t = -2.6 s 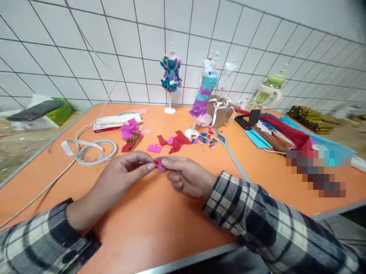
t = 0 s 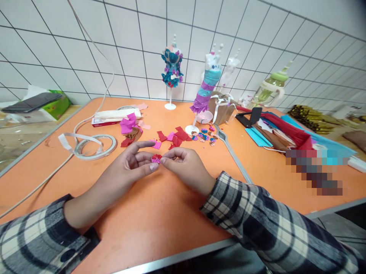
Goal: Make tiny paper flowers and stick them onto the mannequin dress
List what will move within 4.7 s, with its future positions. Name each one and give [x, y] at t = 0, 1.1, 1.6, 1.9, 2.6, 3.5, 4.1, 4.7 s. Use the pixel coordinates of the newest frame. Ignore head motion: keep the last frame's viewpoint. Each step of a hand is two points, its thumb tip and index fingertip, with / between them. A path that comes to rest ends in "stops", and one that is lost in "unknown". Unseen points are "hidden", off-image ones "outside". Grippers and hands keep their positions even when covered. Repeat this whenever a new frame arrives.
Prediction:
tiny pink and red paper flower: [156, 159] [156, 160] [158, 167] [159, 168] [158, 163] [155, 161] [157, 161] [158, 159]
left hand: [158, 162]/[153, 145] [156, 157]/[152, 144] [159, 163]/[153, 146] [158, 162]/[151, 147] [156, 161]/[150, 146] [160, 164]/[152, 145] [160, 161]/[151, 143] [159, 159]/[147, 137]

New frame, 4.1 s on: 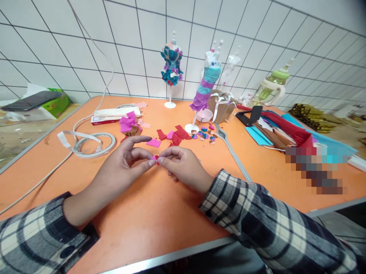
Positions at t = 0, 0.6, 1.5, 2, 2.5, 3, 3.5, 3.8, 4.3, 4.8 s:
left hand: [159, 159]/[151, 141] [158, 157]/[146, 135] [161, 159]/[145, 132] [155, 156]/[145, 134] [161, 165]/[159, 164] [163, 164]/[160, 165] [162, 161]/[157, 163] [163, 160]/[155, 164] [165, 164]/[159, 162] [163, 162]/[157, 165]

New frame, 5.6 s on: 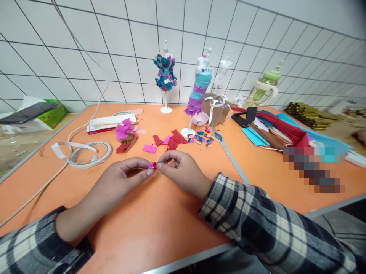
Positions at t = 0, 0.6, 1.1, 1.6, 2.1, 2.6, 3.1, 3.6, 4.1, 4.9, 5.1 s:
tiny pink and red paper flower: [153, 166] [154, 173] [155, 172] [171, 150] [209, 130] stops
white tape roll: [90, 154] [90, 154] [90, 154] [90, 154] [90, 154] [90, 154] [89, 152] [113, 154] [142, 156] [152, 165] [148, 165]
left hand: [159, 170]/[153, 172] [159, 170]/[154, 174] [158, 170]/[155, 174] [157, 169]/[155, 165] [154, 170]/[155, 170] [131, 151]/[132, 149] [127, 158]/[125, 158] [128, 160]/[121, 167] [137, 152]/[148, 148] [160, 187]/[152, 146] [159, 193]/[155, 148]
right hand: [156, 166]/[157, 166] [155, 172]/[157, 171] [157, 170]/[159, 169] [172, 149]/[175, 150] [210, 134]/[211, 134] [193, 152]/[195, 152] [190, 168]/[187, 164] [193, 162]/[188, 159] [192, 162]/[188, 158] [165, 175]/[165, 176] [166, 170]/[161, 164]

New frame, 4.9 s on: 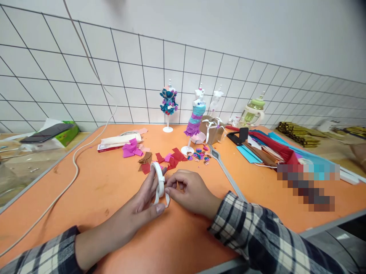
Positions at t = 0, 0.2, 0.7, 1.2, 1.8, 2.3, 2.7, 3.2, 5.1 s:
white tape roll: [158, 181] [154, 181] [157, 182] [151, 177] [163, 187] [163, 184] [160, 187] [158, 180] [118, 167]
left hand: [163, 202]/[156, 164] [163, 207]/[159, 165] [163, 210]/[157, 168] [160, 189]/[153, 161] [169, 197]/[167, 169] [163, 198]/[164, 169] [164, 198]/[163, 194] [162, 197]/[160, 203] [122, 166]/[115, 176]
right hand: [167, 191]/[168, 192] [168, 187]/[164, 181] [168, 191]/[168, 179] [164, 195]/[161, 198] [169, 195]/[157, 197] [166, 196]/[164, 200] [172, 187]/[169, 191] [176, 181]/[180, 189] [193, 174]/[192, 178]

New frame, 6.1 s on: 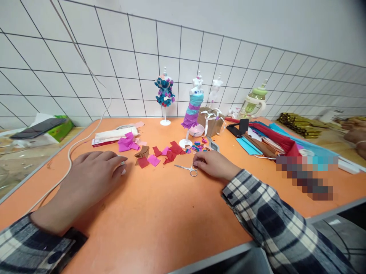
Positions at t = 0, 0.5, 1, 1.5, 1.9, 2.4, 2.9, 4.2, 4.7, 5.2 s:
pink paper square: [153, 161] [153, 161] [153, 161] [153, 161] [153, 161] [153, 161] [156, 163] [166, 190] stops
right hand: [197, 163]/[194, 166] [195, 163]/[190, 161] [194, 160]/[189, 160] [195, 168]/[192, 169] [193, 170]/[191, 162] [212, 145]/[207, 144] [193, 175]/[195, 166] [164, 154]/[166, 152] [170, 148]/[166, 145] [171, 152]/[169, 152]

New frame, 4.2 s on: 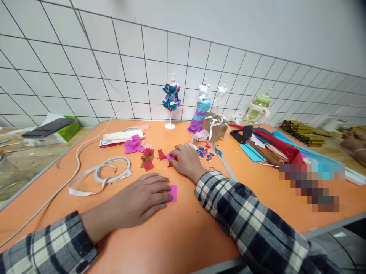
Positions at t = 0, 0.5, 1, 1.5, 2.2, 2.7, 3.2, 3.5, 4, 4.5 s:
pink paper square: [171, 193] [169, 190] [170, 192] [144, 178] [160, 183] [161, 181] [161, 174] stops
red paper square: [180, 156] [180, 156] [180, 156] [180, 156] [181, 157] [186, 157] [165, 194] [167, 190] stops
left hand: [163, 203]/[175, 201] [161, 203]/[172, 199] [158, 201]/[169, 196] [149, 176]/[152, 175] [159, 194]/[163, 194] [158, 192]/[164, 194] [151, 177]/[160, 173] [166, 199]/[164, 201] [164, 199]/[163, 203] [163, 198]/[161, 201]
right hand: [169, 157]/[170, 155] [175, 152]/[171, 149] [176, 156]/[174, 155] [163, 186]/[156, 181] [186, 163]/[187, 164] [189, 151]/[187, 154] [169, 200]/[168, 201] [170, 197]/[170, 200] [169, 196]/[169, 196] [169, 195]/[171, 196]

